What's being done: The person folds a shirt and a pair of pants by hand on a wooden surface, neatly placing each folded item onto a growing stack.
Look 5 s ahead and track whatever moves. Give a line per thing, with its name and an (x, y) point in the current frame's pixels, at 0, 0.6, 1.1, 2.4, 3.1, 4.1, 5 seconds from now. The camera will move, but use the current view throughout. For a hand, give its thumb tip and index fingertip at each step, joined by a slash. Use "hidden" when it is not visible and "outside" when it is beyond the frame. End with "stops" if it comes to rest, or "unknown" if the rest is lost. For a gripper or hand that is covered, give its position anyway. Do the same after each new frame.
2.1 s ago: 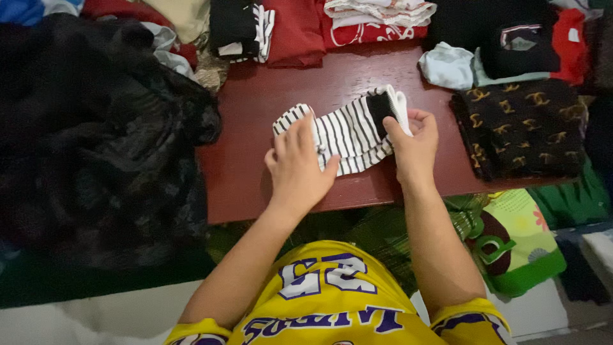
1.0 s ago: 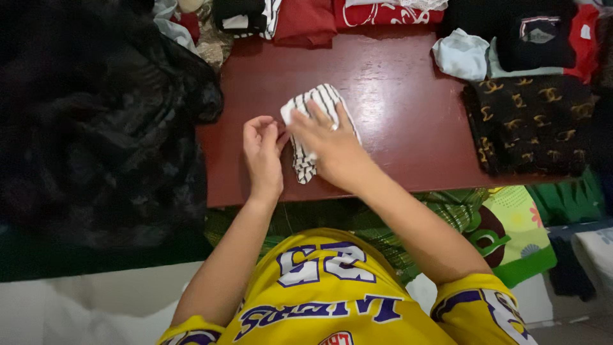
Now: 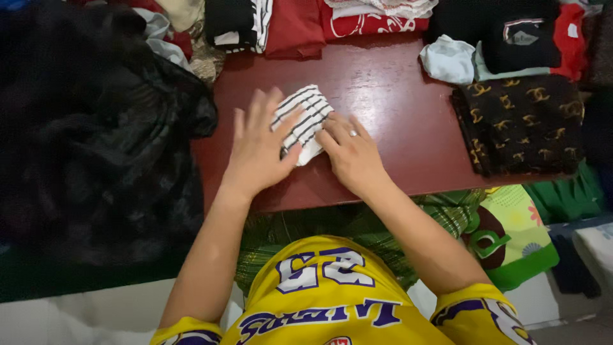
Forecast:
black-and-white striped pants: (303, 123) (325, 128) (355, 127) (408, 37) (413, 42) stops
blue pants with white side stripe: outside outside outside outside outside outside (43, 27)
large black garment: (101, 139) (101, 139) (101, 139) (101, 139) (101, 139) (113, 124) (108, 149)
left hand: (299, 146)/(300, 106) (328, 160)/(315, 126) (344, 161)/(339, 139) (325, 133)/(319, 108) (266, 149)/(251, 122) (22, 12)/(13, 14) (70, 75)/outside
right hand: (330, 147)/(321, 135) (344, 168)/(327, 128) (372, 148)/(367, 134) (390, 74)/(392, 42) (305, 151)/(297, 120) (287, 165)/(287, 130) (64, 24)/(52, 14)

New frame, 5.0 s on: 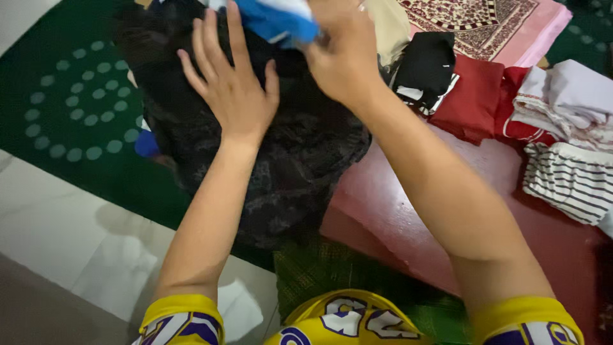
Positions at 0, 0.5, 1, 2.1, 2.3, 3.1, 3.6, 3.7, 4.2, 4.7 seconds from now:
blue pants with white side stripe: (273, 19) hidden hidden (394, 153) (423, 150) (499, 233) (434, 237) (428, 233) (310, 88) (286, 101)
white shirt with blue trim: hidden hidden hidden (358, 50) (421, 64) (418, 159) (399, 174) (396, 175) (202, 45) (179, 90)
large black garment: (254, 134) (265, 136) (249, 153) (239, 150) (228, 146) (230, 123) (278, 195) stops
left hand: (266, 63)/(231, 18) (257, 67)/(234, 22) (225, 70)/(221, 35) (355, 148)/(336, 98) (306, 125)/(286, 69) (288, 100)/(260, 40) (373, 203)/(379, 161) (368, 199)/(375, 159) (216, 55)/(201, 34) (221, 92)/(208, 105)

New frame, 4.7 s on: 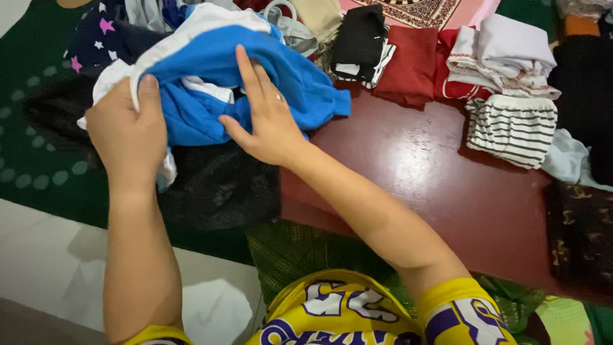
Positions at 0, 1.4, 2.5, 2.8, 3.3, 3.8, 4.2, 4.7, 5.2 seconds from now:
blue pants with white side stripe: (225, 81) (220, 107) (236, 105) stops
white shirt with blue trim: (117, 84) (440, 168) (405, 176) (413, 169) (396, 173) (392, 175) (397, 171) (396, 175) (402, 172)
left hand: (158, 81)/(151, 97) (288, 122)/(267, 82) (329, 169)/(334, 142) (333, 168)/(342, 152) (379, 199)/(376, 186) (373, 206)/(374, 202) (367, 213)/(374, 195) (383, 175)/(381, 159) (386, 198)/(390, 173)
right hand: (223, 123)/(242, 51) (450, 153)/(467, 145) (405, 214)/(424, 179) (430, 198)/(440, 187) (380, 234)/(399, 199) (407, 215)/(416, 197) (444, 197)/(447, 192) (401, 196)/(417, 184) (404, 199)/(409, 199)

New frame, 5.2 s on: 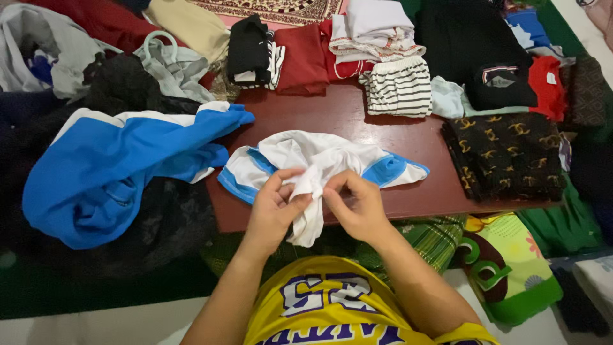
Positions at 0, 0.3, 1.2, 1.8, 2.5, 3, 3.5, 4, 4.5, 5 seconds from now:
white shirt with blue trim: (314, 171) (316, 169) (314, 177) (322, 187) (316, 201) (310, 201) (307, 205) (306, 199) (311, 193) (313, 188)
left hand: (308, 198)/(306, 175) (315, 199)/(321, 197) (279, 169)/(289, 167) (287, 192)/(295, 175) (280, 193)/(291, 180) (297, 211)/(285, 175) (289, 195)/(293, 175) (294, 210)/(279, 162) (243, 189)/(258, 172) (302, 181)/(303, 166)
right hand: (324, 194)/(328, 192) (311, 214)/(327, 195) (377, 156)/(386, 152) (354, 191)/(347, 165) (346, 171)/(344, 149) (337, 193)/(321, 172) (334, 189)/(332, 185) (344, 175)/(342, 168) (381, 135)/(380, 142) (321, 190)/(328, 173)

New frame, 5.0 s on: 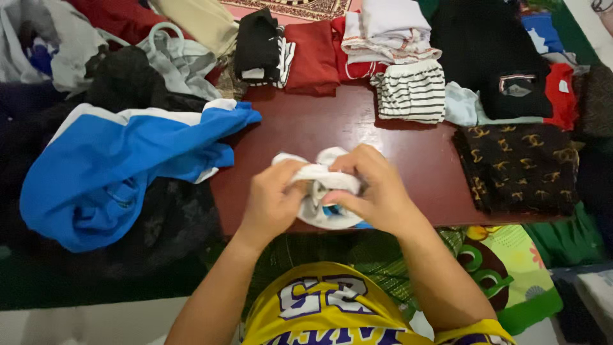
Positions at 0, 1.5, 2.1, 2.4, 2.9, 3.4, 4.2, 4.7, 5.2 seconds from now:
white shirt with blue trim: (322, 188) (319, 193) (297, 184) (303, 173) (306, 197) (309, 194) (314, 210) (312, 200) (310, 190)
left hand: (311, 180)/(313, 165) (281, 181)/(285, 181) (274, 162)/(280, 164) (288, 177)/(282, 153) (305, 181)/(305, 186) (269, 166)/(266, 176) (297, 185)/(298, 179) (297, 180)/(296, 175) (263, 165)/(260, 164)
right hand: (330, 191)/(339, 174) (375, 147)/(375, 148) (312, 186)/(319, 162) (308, 196)/(313, 161) (323, 186)/(320, 178) (360, 165)/(362, 162) (317, 212)/(312, 206) (317, 204)/(309, 167) (363, 159)/(362, 150)

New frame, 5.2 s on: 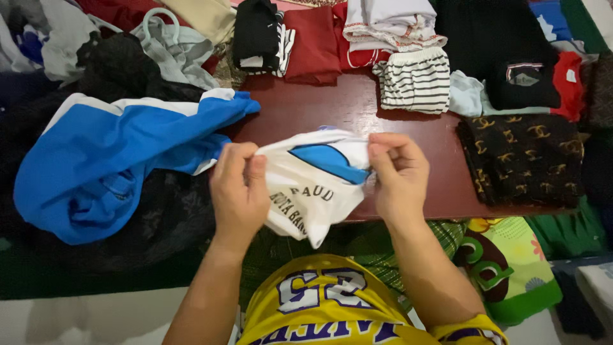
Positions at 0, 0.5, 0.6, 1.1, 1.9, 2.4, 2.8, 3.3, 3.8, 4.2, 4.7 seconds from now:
white shirt with blue trim: (311, 182) (302, 190) (302, 189) (307, 194) (314, 179) (311, 192) (297, 178) (301, 171) (296, 174) (321, 173) (307, 162)
left hand: (263, 157)/(260, 155) (268, 161)/(265, 162) (267, 160)/(264, 161) (269, 158)/(264, 157) (306, 151)/(286, 129) (323, 167)/(319, 164) (338, 181)/(331, 177) (339, 186)/(336, 176) (334, 182)/(332, 173) (341, 205)/(325, 168) (279, 147)/(279, 147)
right hand: (366, 149)/(365, 140) (323, 192)/(327, 188) (327, 191)/(329, 192) (339, 199)/(340, 187) (352, 137)/(343, 129) (343, 166)/(350, 148) (351, 171)/(353, 153) (363, 161)/(360, 141) (355, 184)/(354, 140) (391, 133)/(400, 108) (344, 181)/(341, 151)

